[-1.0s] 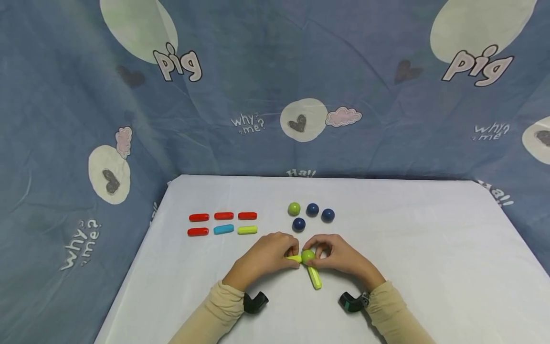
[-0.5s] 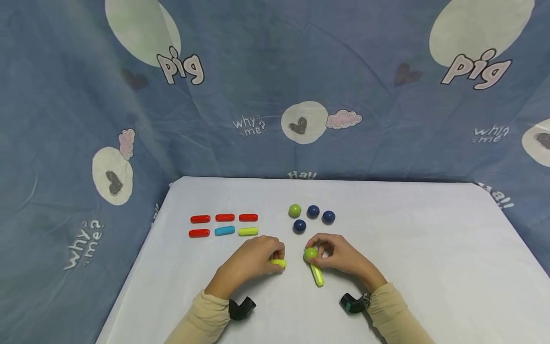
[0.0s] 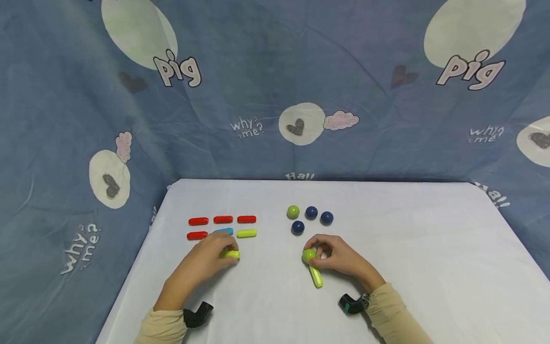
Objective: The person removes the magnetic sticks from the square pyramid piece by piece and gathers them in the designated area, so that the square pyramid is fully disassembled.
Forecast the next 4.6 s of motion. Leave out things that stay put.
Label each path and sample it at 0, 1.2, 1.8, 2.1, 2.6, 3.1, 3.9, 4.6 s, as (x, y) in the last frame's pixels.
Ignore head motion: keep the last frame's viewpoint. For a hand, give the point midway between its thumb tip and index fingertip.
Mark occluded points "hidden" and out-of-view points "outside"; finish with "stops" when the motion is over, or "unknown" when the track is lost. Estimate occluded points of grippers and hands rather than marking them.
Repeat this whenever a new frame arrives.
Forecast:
yellow-green magnetic stick: (229, 254) (198, 252) stops
yellow-green magnetic stick: (315, 276) (315, 276) (311, 275) (303, 272) (294, 271) (294, 267) (293, 267) (280, 264)
left hand: (230, 258) (199, 254) (204, 245) (214, 245) (254, 264) (285, 264) (285, 267) (273, 265)

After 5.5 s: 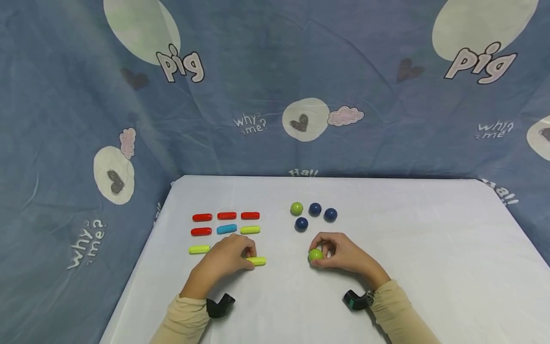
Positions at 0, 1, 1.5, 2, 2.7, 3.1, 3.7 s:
yellow-green magnetic stick: (255, 261) (229, 248) stops
green magnetic ball: (315, 256) (315, 256) (320, 233) (321, 230) stops
left hand: (246, 264) (221, 250) stops
right hand: (304, 256) (303, 256) (309, 233) (313, 229) stops

